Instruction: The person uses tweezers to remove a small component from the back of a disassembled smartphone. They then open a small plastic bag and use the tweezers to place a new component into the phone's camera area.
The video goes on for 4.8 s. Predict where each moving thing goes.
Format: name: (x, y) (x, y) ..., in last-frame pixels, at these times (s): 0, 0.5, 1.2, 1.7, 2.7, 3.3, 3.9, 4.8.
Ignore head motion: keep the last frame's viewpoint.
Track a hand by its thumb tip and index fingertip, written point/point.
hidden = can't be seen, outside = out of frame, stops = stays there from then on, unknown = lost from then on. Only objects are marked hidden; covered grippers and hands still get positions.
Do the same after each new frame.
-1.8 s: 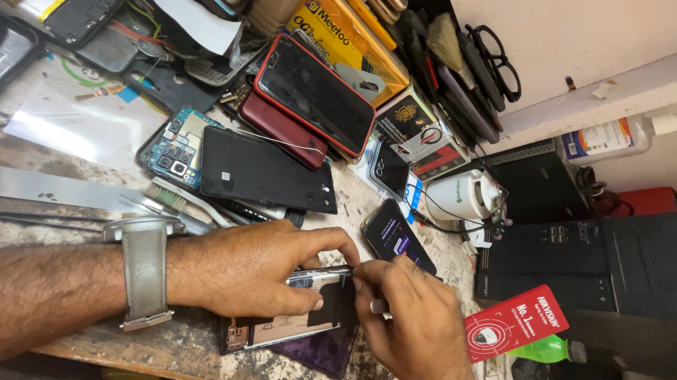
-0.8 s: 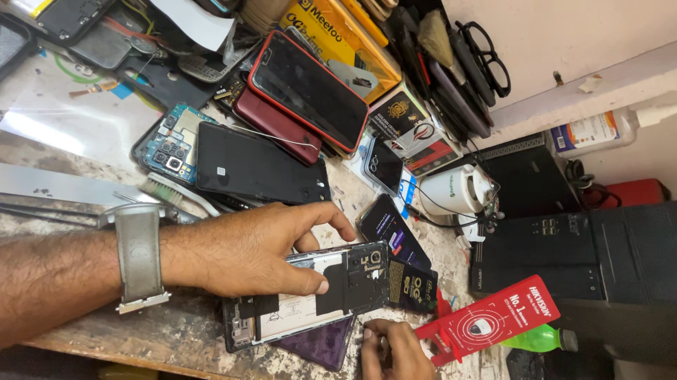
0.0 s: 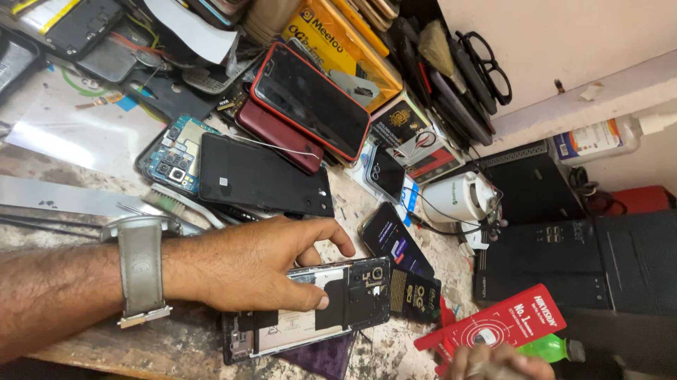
curved metal tweezers: (489, 365) (461, 262) (399, 234) (394, 236) (405, 238) (398, 236) (409, 237) (401, 237)
left hand: (318, 307)/(350, 255) (316, 315)/(354, 236) (301, 309)/(351, 229) (303, 310)/(352, 230) (302, 312)/(349, 236) stops
right hand: (539, 364)/(527, 343) (471, 265)/(462, 247) (394, 239)/(389, 220) (386, 242)/(382, 221) (396, 241)/(392, 223) (389, 246)/(385, 226) (396, 242)/(395, 225) (388, 244)/(389, 228)

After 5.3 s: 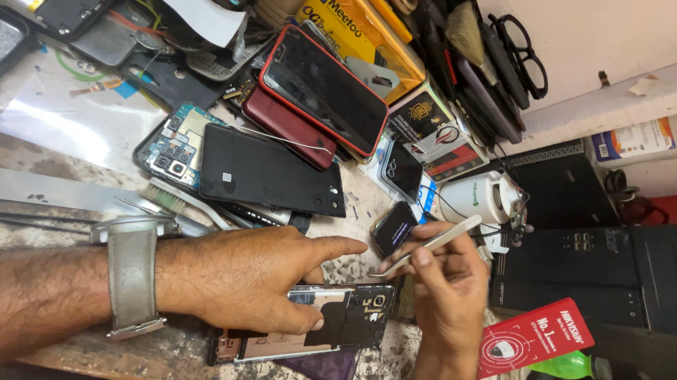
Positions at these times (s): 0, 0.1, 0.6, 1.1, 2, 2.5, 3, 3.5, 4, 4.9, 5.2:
curved metal tweezers: (428, 246) (441, 246) (444, 246) (442, 245) (440, 250) (421, 250) stops
right hand: (422, 250)/(420, 232) (436, 250)/(432, 231) (444, 249)/(437, 229) (441, 249)/(434, 229) (439, 254)/(431, 237) (411, 257)/(409, 239) (410, 257)/(411, 240) (411, 258)/(413, 242) (417, 258)/(416, 237) (410, 258)/(412, 241) (410, 258)/(413, 240)

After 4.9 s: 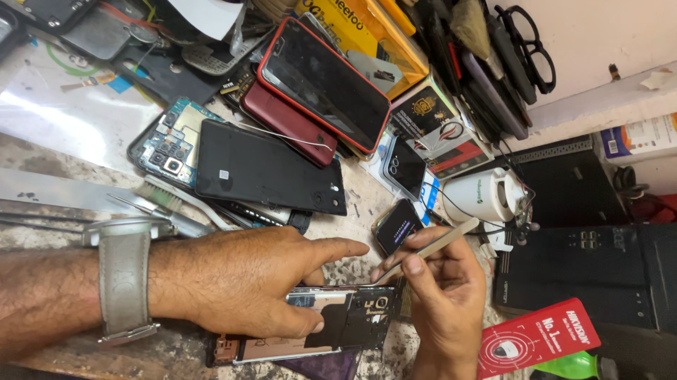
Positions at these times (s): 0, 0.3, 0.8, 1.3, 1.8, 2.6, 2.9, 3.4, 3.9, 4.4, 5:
disassembled smartphone with exposed battery: (303, 325) (301, 326) (301, 326) (302, 326) (301, 329) (297, 336) (294, 329) (281, 329) (289, 319) stops
curved metal tweezers: (426, 250) (424, 250) (422, 250) (426, 249) (437, 249) (412, 230) (406, 227) (448, 237) (438, 225) (394, 205) (389, 194)
thin dark phone button strip: hidden hidden hidden (350, 285) (362, 279) (349, 245) stops
left hand: (311, 331)/(364, 247) (310, 332)/(357, 247) (313, 332)/(365, 245) (310, 330)/(364, 247) (308, 331)/(357, 248) (307, 341)/(339, 301) (307, 335)/(339, 295) (306, 356)/(334, 307) outside/(336, 320) outside/(335, 327) outside/(331, 339)
right hand: (411, 258)/(413, 241) (411, 258)/(414, 239) (411, 259)/(409, 240) (412, 257)/(413, 238) (428, 254)/(429, 237) (396, 231)/(399, 221) (390, 231)/(394, 221) (433, 238)/(433, 227) (419, 230)/(423, 225) (381, 218)/(396, 201) (384, 208)/(393, 198)

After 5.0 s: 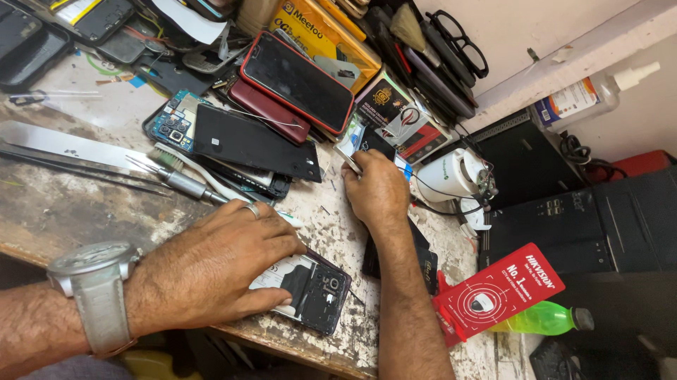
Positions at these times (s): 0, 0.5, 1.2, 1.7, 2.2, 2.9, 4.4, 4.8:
disassembled smartphone with exposed battery: (275, 285) (267, 273) stops
curved metal tweezers: (349, 160) (360, 166) (367, 160) (393, 146) (414, 153) (424, 140) (380, 141) (362, 148)
small clear plastic bag: (348, 147) (346, 160) (346, 170) (346, 154) (362, 130) (372, 136) (358, 136) (356, 125)
left hand: (284, 304)/(296, 253) (288, 278)/(290, 241) (337, 188)/(316, 161) (329, 143)/(331, 144) (343, 112)/(348, 114) (351, 116)/(339, 103) (349, 141)/(342, 133) (347, 129)/(333, 128)
right hand: (345, 171)/(353, 165) (354, 175)/(355, 170) (354, 161)/(358, 159) (368, 147)/(372, 133) (391, 155)/(391, 140) (391, 142)/(401, 132) (354, 149)/(377, 136) (358, 152)/(358, 134)

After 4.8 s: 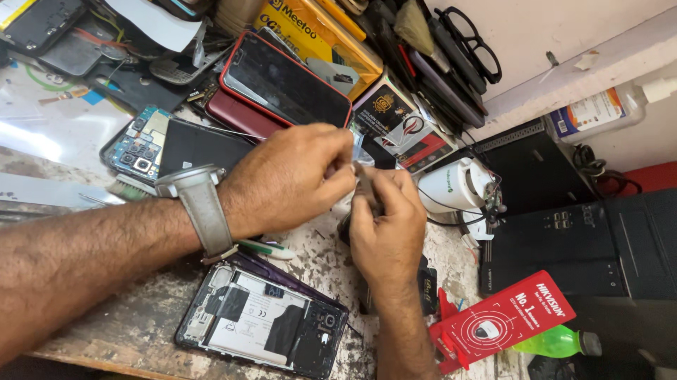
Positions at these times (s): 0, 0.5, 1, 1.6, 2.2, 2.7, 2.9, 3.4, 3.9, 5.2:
curved metal tweezers: (367, 187) (430, 187) (439, 188) (424, 187) (421, 188) (412, 189) (411, 191) (431, 188) (439, 177) (433, 189)
small clear plastic bag: (360, 155) (377, 166) (382, 159) (375, 172) (380, 184) (379, 182) (379, 181) (383, 168) (371, 167) (349, 144)
left hand: (350, 170)/(333, 167) (351, 132)/(351, 101) (347, 150)/(351, 142) (347, 153)/(353, 148) (351, 170)/(353, 169) (355, 174)/(348, 167) (358, 173)/(346, 168) (349, 161)/(339, 159) (336, 152)/(324, 131) (334, 199)/(327, 181)
right hand: (362, 192)/(363, 171) (389, 182)/(387, 168) (398, 183)/(397, 170) (384, 193)/(384, 181) (380, 187)/(377, 173) (368, 189)/(371, 176) (365, 188)/(370, 175) (392, 181)/(398, 175) (418, 175)/(416, 178) (396, 195)/(400, 182)

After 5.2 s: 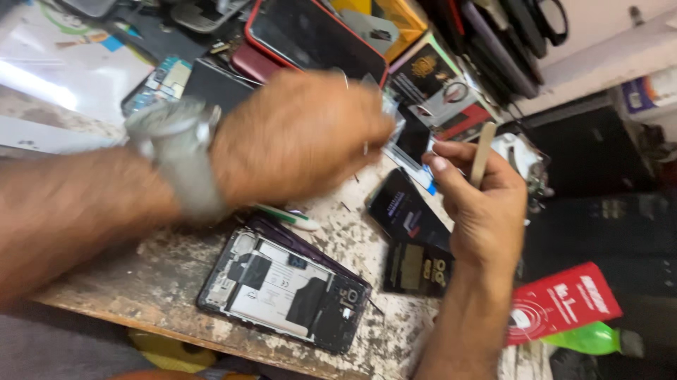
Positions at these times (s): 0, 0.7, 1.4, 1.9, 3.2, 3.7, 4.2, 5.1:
disassembled smartphone with exposed battery: (284, 288) (291, 299) (302, 299) (301, 294) (328, 183) (329, 183) (330, 192) (329, 191)
curved metal tweezers: (481, 157) (471, 162) (473, 160) (465, 159) (437, 178) (426, 185) (427, 187) (436, 174)
small clear plastic bag: (383, 106) (370, 114) stops
left hand: (369, 160)/(362, 139) (280, 359)/(296, 258) (287, 342)/(300, 262) (313, 294)/(308, 253) (341, 193)/(348, 162) stops
right hand: (437, 162)/(442, 148) (426, 170)/(433, 157) (428, 169)/(436, 156) (426, 169)/(431, 156) (398, 188)/(403, 177) (391, 194)/(391, 180) (396, 196)/(393, 182) (395, 193)/(401, 179)

